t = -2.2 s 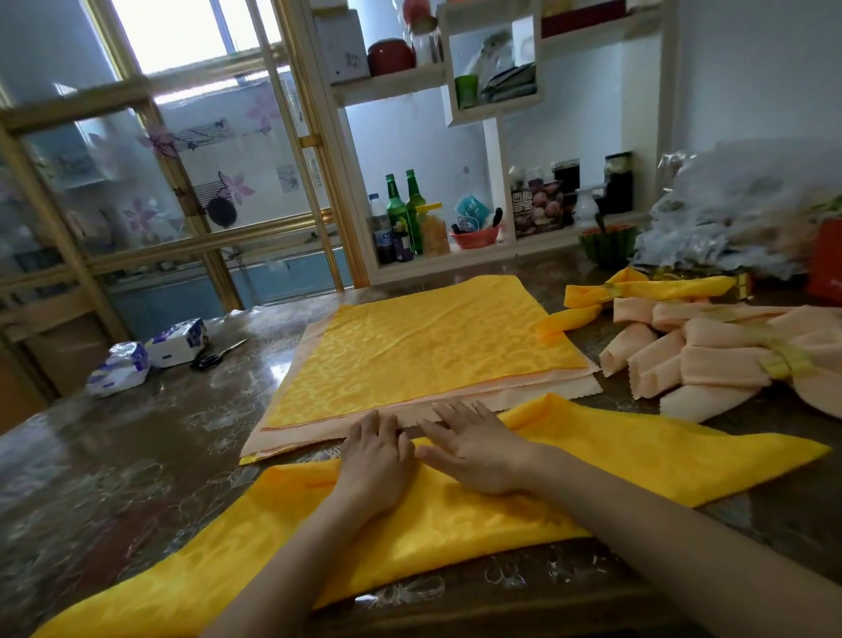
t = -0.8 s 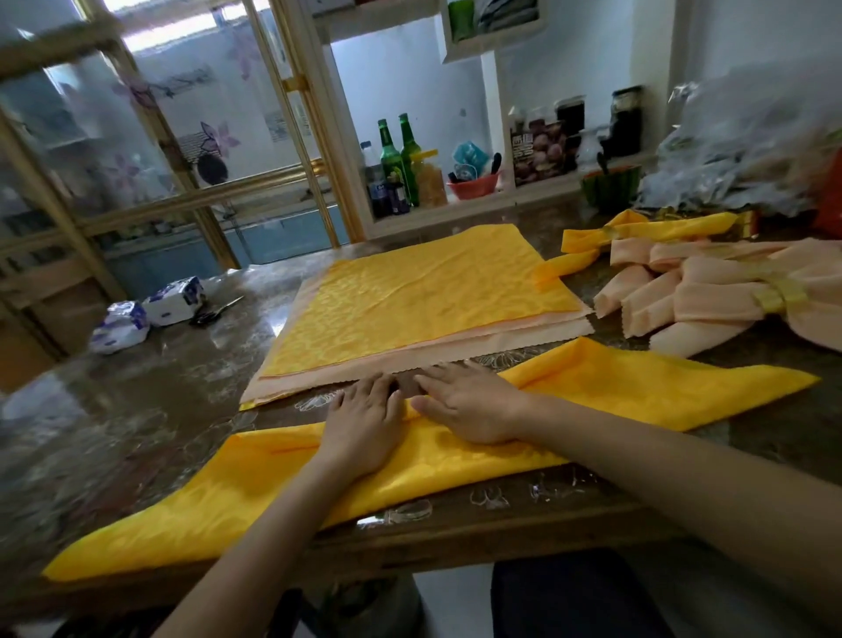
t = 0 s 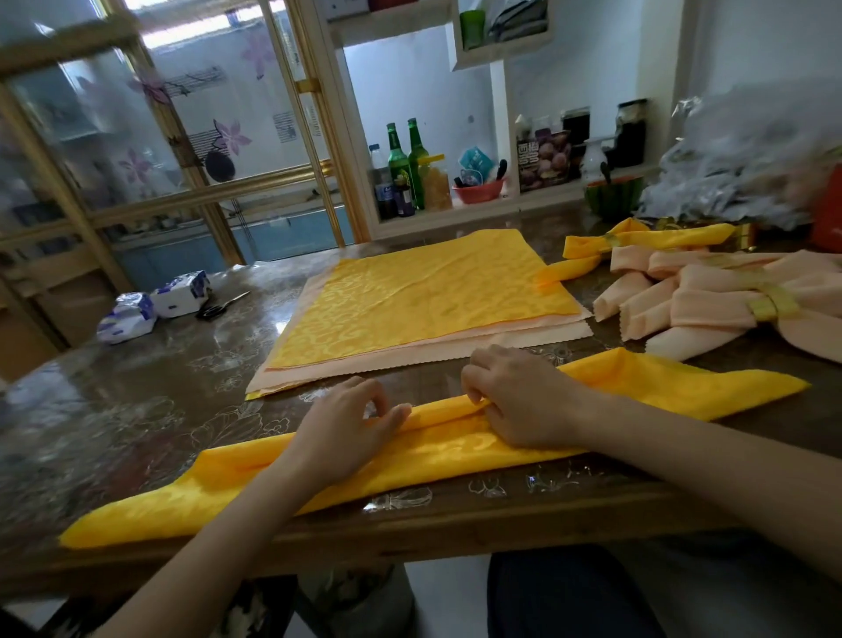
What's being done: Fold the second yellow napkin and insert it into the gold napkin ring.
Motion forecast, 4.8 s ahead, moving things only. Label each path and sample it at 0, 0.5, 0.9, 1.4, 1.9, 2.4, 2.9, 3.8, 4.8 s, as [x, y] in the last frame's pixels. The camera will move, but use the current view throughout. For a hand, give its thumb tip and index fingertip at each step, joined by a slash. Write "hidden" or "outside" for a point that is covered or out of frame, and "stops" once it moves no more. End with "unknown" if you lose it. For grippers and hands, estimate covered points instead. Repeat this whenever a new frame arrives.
yellow cloth napkin: [434, 441] [431, 464] [450, 440] [439, 425] [445, 429] [447, 432] [453, 435] [491, 432] [481, 331]
left hand: [408, 401]/[393, 407] [407, 409]/[402, 375] [402, 410]/[409, 388] [386, 422]/[390, 405] [398, 421]/[400, 397] [386, 481]/[415, 448] [439, 418]/[415, 413] [440, 431]/[425, 429] [420, 351]/[403, 352]
right hand: [471, 400]/[464, 394] [400, 403]/[397, 381] [487, 386]/[478, 363] [503, 392]/[497, 383] [496, 407]/[491, 393] [541, 430]/[505, 413] [433, 389]/[447, 385] [598, 426]/[583, 408] [531, 330]/[537, 325]

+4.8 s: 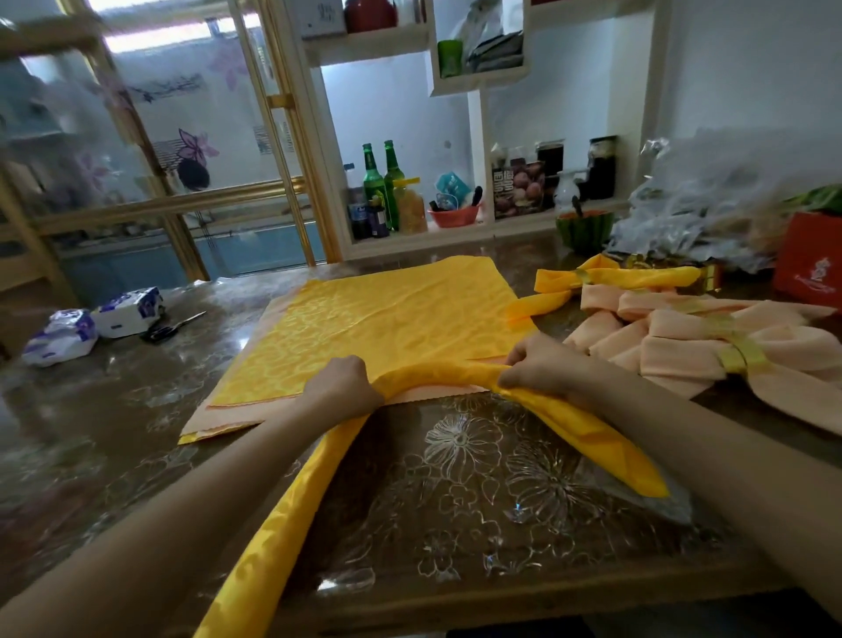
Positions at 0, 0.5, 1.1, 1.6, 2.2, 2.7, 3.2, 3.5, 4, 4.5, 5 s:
yellow cloth napkin: [441, 374] [420, 378] [423, 415] [413, 432] [413, 401] [434, 333] [434, 342] [437, 346] [429, 342] [399, 338] [405, 354]
gold napkin ring: [712, 276] [712, 276] [712, 276] [712, 276] [712, 276] [712, 276] [675, 263] [651, 254] [607, 238] [488, 344] [514, 374]
left hand: [375, 393]/[357, 394] [364, 402]/[341, 405] [353, 399]/[352, 389] [348, 369]/[356, 391] [408, 402]/[429, 396] [428, 333]/[443, 325] [436, 325]/[430, 316] [435, 324]/[435, 316] [429, 322]/[410, 316] [470, 361]/[468, 333] [476, 368]/[473, 361]
right hand: [493, 376]/[500, 369] [479, 378]/[489, 370] [441, 397]/[436, 392] [385, 406]/[403, 425] [393, 407]/[404, 406] [431, 325]/[446, 310] [656, 250]/[652, 245] [679, 291]/[678, 278] [605, 255]/[604, 246] [492, 358]/[489, 353] [512, 361]/[500, 373]

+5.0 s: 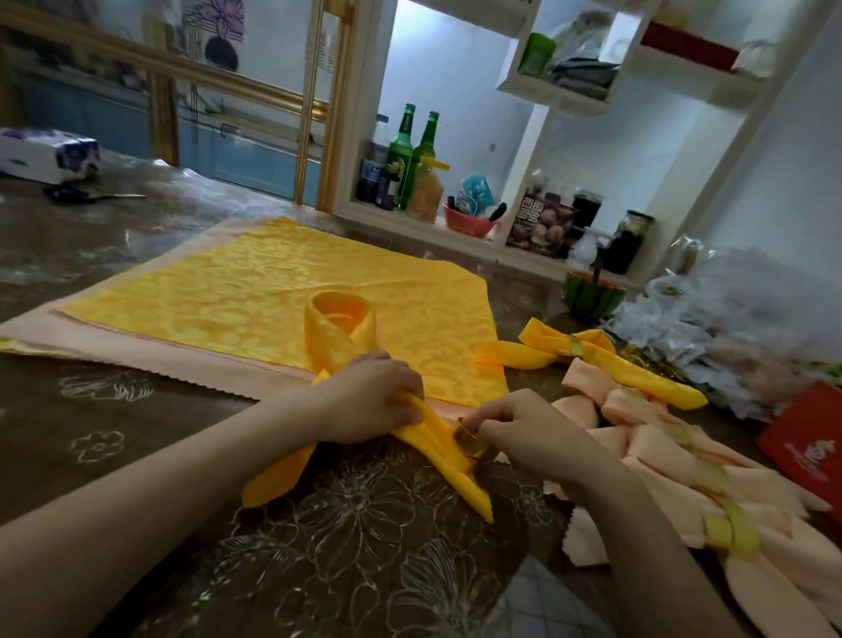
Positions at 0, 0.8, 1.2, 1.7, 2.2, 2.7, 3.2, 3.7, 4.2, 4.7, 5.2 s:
yellow cloth napkin: [349, 353] [341, 348] [338, 353] [333, 343] [330, 343] [326, 343] [338, 340] [366, 406] [365, 424] [391, 385] [385, 379]
gold napkin ring: [468, 439] [442, 397] hidden hidden hidden hidden [422, 382] [419, 378] [420, 408] [417, 392] [413, 377]
left hand: [425, 408]/[426, 395] [422, 405]/[428, 396] [447, 424]/[465, 364] [435, 408]/[458, 328] [428, 399]/[459, 318] [427, 408]/[447, 325] [389, 388]/[402, 391] [374, 380]/[392, 388] [402, 391]/[396, 396] [423, 420]/[439, 365] [425, 404]/[436, 348]
right hand: [472, 419]/[451, 426] [443, 409]/[428, 403] [431, 393]/[430, 416] [430, 364]/[424, 379] [428, 361]/[426, 369] [428, 360]/[423, 368] [422, 382]/[413, 389] [419, 385]/[406, 376] [419, 405]/[404, 398] [427, 391]/[434, 401] [447, 394]/[440, 381]

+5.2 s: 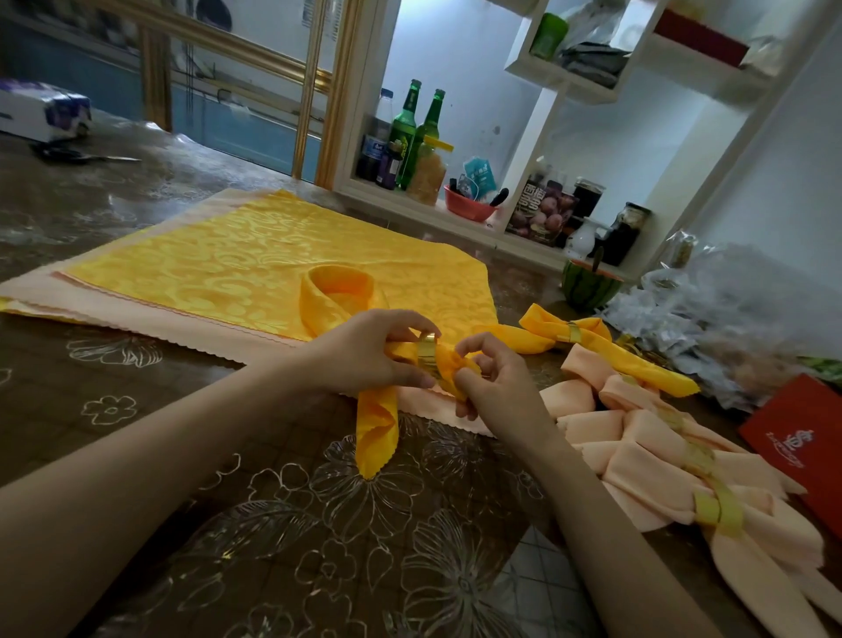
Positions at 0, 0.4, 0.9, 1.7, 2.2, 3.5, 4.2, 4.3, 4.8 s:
yellow cloth napkin: [395, 355] [383, 356] [390, 358] [380, 346] [369, 351] [363, 364] [364, 385] [366, 388] [436, 359]
gold napkin ring: [426, 354] [407, 349] [411, 348] [426, 340] [414, 371] [433, 361] [417, 350] [417, 351] [419, 337]
left hand: [434, 381]/[446, 327] [410, 369]/[424, 320] [410, 367]/[427, 316] [339, 406]/[319, 396] [397, 299]/[365, 307] [406, 335]/[417, 324] [431, 373]/[454, 334] [434, 375]/[448, 340] [422, 361]/[459, 291]
right hand: [455, 372]/[449, 360] [479, 390]/[473, 395] [416, 350]/[407, 354] [429, 348]/[422, 341] [415, 363]/[415, 358] [423, 345]/[427, 339] [419, 349]/[417, 343] [422, 344]/[419, 339] [440, 320]/[444, 334]

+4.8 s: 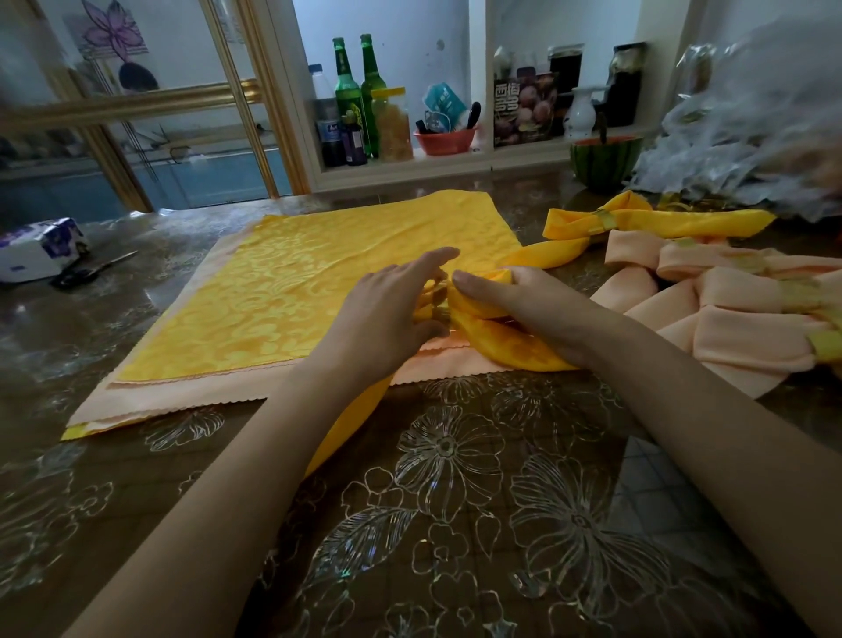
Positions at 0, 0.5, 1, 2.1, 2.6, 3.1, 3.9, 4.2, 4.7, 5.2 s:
yellow cloth napkin: [467, 313] [454, 250] [444, 263] [451, 278] [452, 277] [455, 282] [454, 281] [532, 286] [787, 349] [750, 319]
gold napkin ring: [441, 300] [468, 237] [453, 251] [441, 285] [445, 265] [444, 277] [445, 271] [545, 285] outside [806, 321]
left hand: [453, 321]/[459, 236] [444, 235]/[371, 229] [456, 251]/[453, 253] [445, 258]/[439, 270] [446, 257]/[442, 251] [433, 249]/[430, 277] [451, 244]/[444, 282] [579, 248]/[545, 291] outside [806, 344]/[734, 347]
right hand: [453, 274]/[465, 284] [491, 225]/[479, 233] [465, 249]/[466, 241] [472, 256]/[468, 241] [455, 261]/[456, 255] [453, 281]/[454, 261] [468, 277]/[466, 280] [583, 283]/[573, 270] outside outside

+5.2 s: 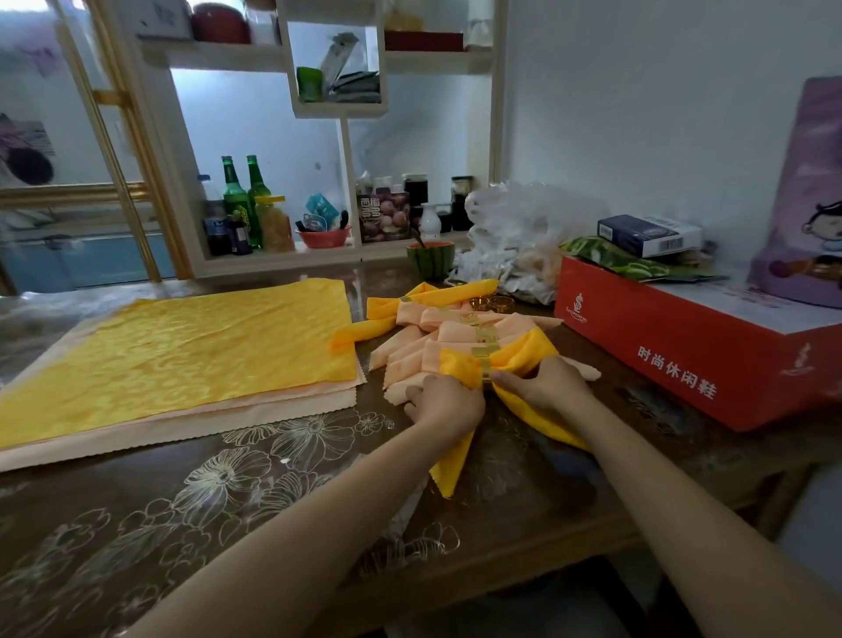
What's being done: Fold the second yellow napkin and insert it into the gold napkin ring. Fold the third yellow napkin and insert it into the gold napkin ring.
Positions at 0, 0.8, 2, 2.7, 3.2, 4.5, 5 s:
yellow cloth napkin: [497, 371] [516, 384] [516, 384] [516, 384] [516, 384] hidden hidden
yellow cloth napkin: [191, 353] [191, 353] [194, 355] [161, 484] [179, 434] [207, 425] [200, 423]
left hand: [473, 382]/[451, 388] [278, 397]/[267, 370] [200, 371]/[207, 392] outside [65, 460]/[80, 423] [151, 401]/[148, 381] [155, 412]/[162, 392]
right hand: [489, 369]/[530, 386] [380, 388]/[373, 387] [300, 378]/[304, 352] [139, 532]/[165, 498] [88, 525]/[110, 454] [151, 417]/[179, 384] [163, 412]/[182, 382]

